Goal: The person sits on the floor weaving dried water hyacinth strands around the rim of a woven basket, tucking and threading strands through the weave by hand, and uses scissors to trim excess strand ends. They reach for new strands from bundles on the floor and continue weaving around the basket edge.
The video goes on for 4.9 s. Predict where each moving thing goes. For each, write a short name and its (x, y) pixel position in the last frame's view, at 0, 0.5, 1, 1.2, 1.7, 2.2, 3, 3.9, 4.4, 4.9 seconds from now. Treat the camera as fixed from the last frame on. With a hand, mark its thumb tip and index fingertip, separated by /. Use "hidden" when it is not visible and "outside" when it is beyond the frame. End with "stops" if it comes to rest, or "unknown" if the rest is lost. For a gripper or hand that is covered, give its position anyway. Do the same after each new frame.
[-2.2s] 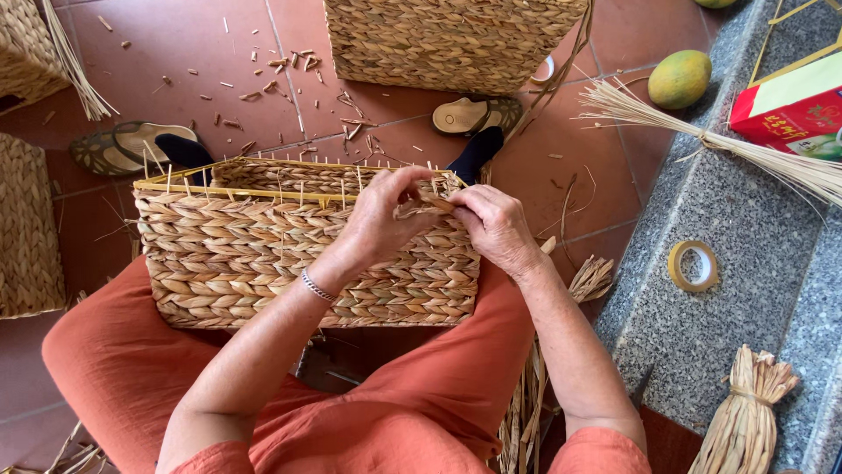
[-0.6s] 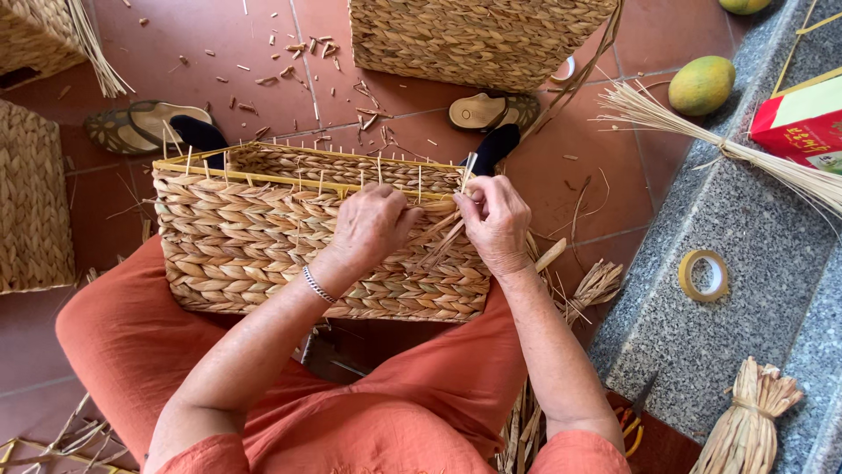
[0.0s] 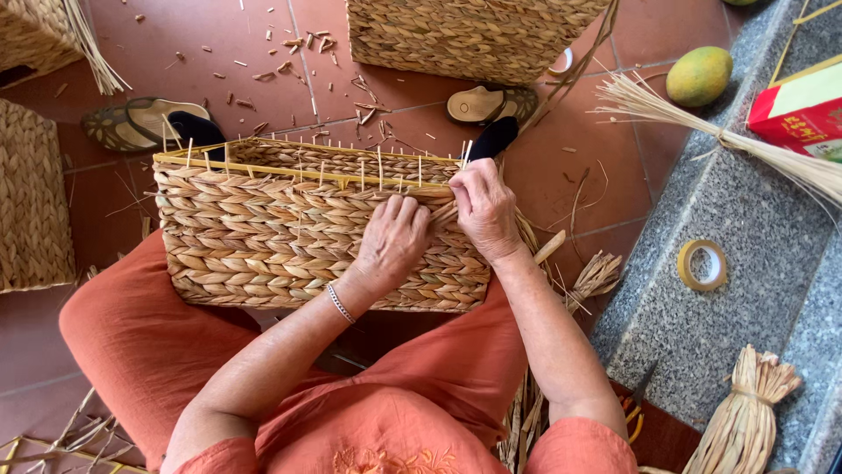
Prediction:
woven basket with yellow wire rim: (320, 230) (366, 226) (365, 209) (355, 208) (348, 212) (343, 208) (346, 217) (329, 223) stops
dried water hyacinth strand: hidden hidden hidden hidden hidden (520, 315) (543, 322) (535, 313) (445, 280) hidden
left hand: (430, 238)/(424, 217) (385, 216)/(378, 218) (345, 200)/(345, 195) (346, 200)/(343, 193) (351, 205)/(353, 199) (351, 208)/(351, 202) (363, 212)/(361, 206) (431, 275)/(450, 249) (427, 242)/(437, 245) (58, 208)/(28, 185)
right hand: (455, 182)/(458, 181) (500, 224)/(511, 224) (667, 455)/outside outside (590, 388)/(593, 383) (514, 335)/(522, 332) (531, 334)/(533, 331) (538, 327)/(536, 320) (459, 328)/(461, 320) (464, 203)/(469, 183)

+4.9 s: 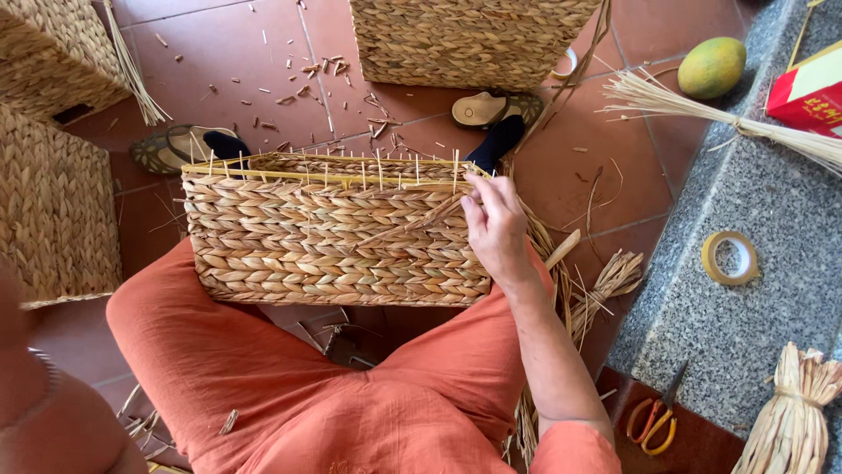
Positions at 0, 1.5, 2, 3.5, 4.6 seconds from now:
woven basket with yellow wire rim: (337, 230) (330, 231) (330, 227) (333, 231) (350, 214)
dried water hyacinth strand: hidden (298, 203) (262, 240) (373, 298) (350, 292)
left hand: (93, 190)/(71, 171) (425, 235)/(425, 226) (416, 185)/(422, 168) (409, 200)/(415, 182) (383, 190)/(382, 191)
right hand: (465, 199)/(468, 179) (456, 178)/(445, 171) (451, 193)/(451, 181) (446, 193)/(447, 188) (419, 179)/(425, 172)

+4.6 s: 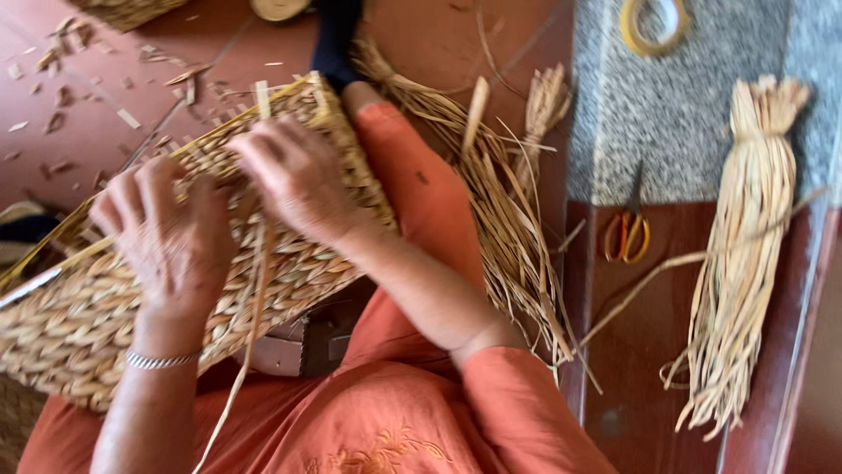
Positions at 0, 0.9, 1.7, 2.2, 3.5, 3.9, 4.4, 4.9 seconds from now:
woven basket with yellow wire rim: (197, 244) (231, 233) (230, 230) (185, 256) (180, 289) (167, 288) (175, 278) (177, 279)
dried water hyacinth strand: (253, 329) (245, 316) (245, 316) (245, 316) (245, 316) (274, 298) (289, 301) (289, 300)
dried water hyacinth strand: hidden (476, 184) (486, 183) (394, 205) hidden (50, 370) (71, 348) (70, 341)
left hand: (208, 198)/(207, 201) (162, 226)/(155, 228) (183, 211)/(171, 212) (389, 231)/(385, 213) outside (219, 204)/(200, 202) (290, 177)/(275, 167) (275, 206)/(250, 175)
right hand: (241, 157)/(239, 145) (466, 190)/(464, 184) (485, 192)/(478, 195) (422, 219)/(423, 199) (308, 175)/(303, 165) (281, 163)/(283, 163) (300, 166)/(292, 165) (280, 140)/(280, 135)

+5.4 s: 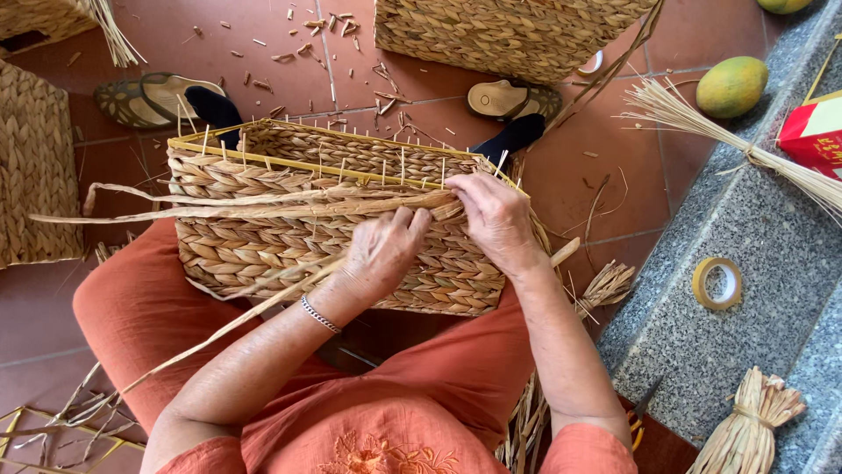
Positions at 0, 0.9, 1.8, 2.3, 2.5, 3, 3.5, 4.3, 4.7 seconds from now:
dried water hyacinth strand: (237, 212) (238, 241) (234, 249) (229, 247) (235, 250) hidden hidden hidden hidden
left hand: (408, 234)/(415, 220) (448, 186)/(436, 176) (402, 207)/(404, 185) (409, 237)/(409, 205) (395, 235)/(399, 219) (406, 242)/(434, 217) (426, 199)/(424, 193) (380, 209)/(386, 195) (324, 228)/(288, 238)
right hand: (458, 192)/(451, 182) (463, 196)/(460, 181) (440, 208)/(444, 196) (442, 172)/(435, 176) (443, 191)/(433, 183) (441, 196)/(444, 182) (445, 192)/(445, 181) (429, 184)/(435, 185) (428, 182)/(436, 184)

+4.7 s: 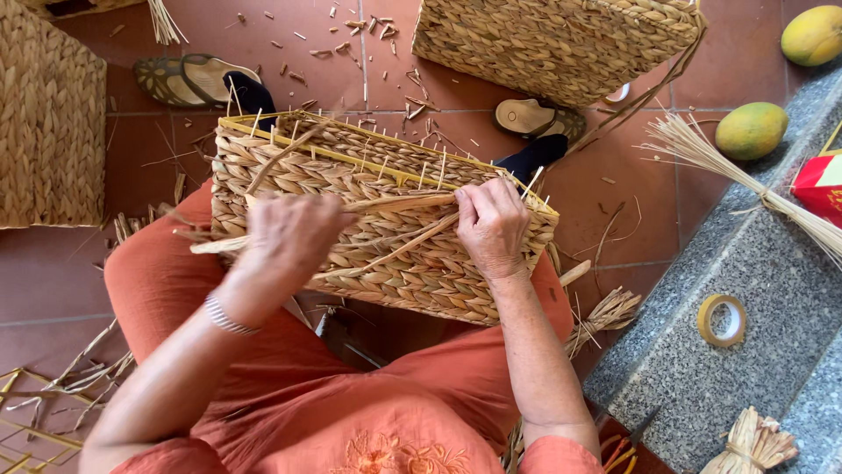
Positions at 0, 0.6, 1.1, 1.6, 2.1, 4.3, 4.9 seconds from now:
woven basket with yellow wire rim: (376, 221) (378, 222) (375, 224) (376, 221) (377, 221) (353, 210) (352, 210)
left hand: (350, 224)/(313, 229) (330, 232)/(338, 192) (380, 211)/(389, 195) (427, 204)/(435, 183) (434, 221)/(432, 215) (243, 155)/(223, 168) (237, 145)/(230, 158)
right hand: (458, 190)/(466, 193) (455, 181)/(450, 185) (448, 220)/(446, 194) (458, 201)/(460, 185) (447, 194)/(447, 183) (554, 331)/(557, 329) (541, 326)/(548, 330)

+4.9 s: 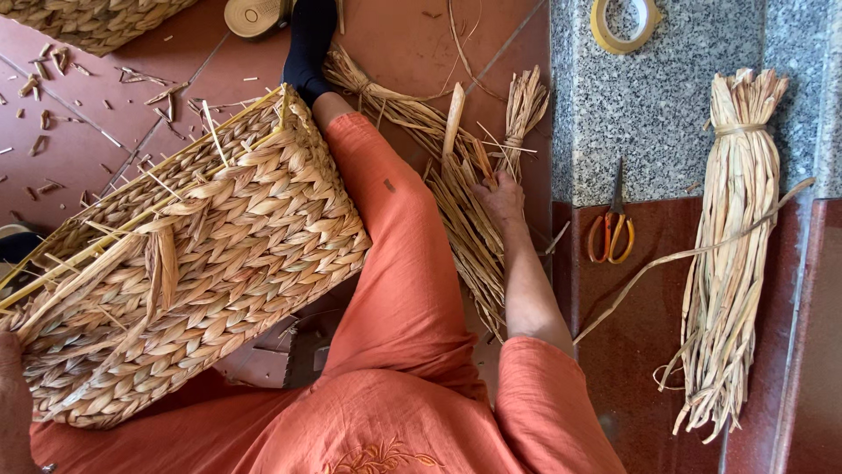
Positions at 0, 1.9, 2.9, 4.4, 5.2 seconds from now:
woven basket with yellow wire rim: (191, 263) (180, 280) (170, 279) (172, 278) (181, 273)
dried water hyacinth strand: (487, 174) hidden outside outside (21, 375)
right hand: (470, 183)/(481, 179) (287, 197)/(271, 183) (188, 213)/(172, 209) (175, 220)/(156, 211) (172, 212)/(146, 203)

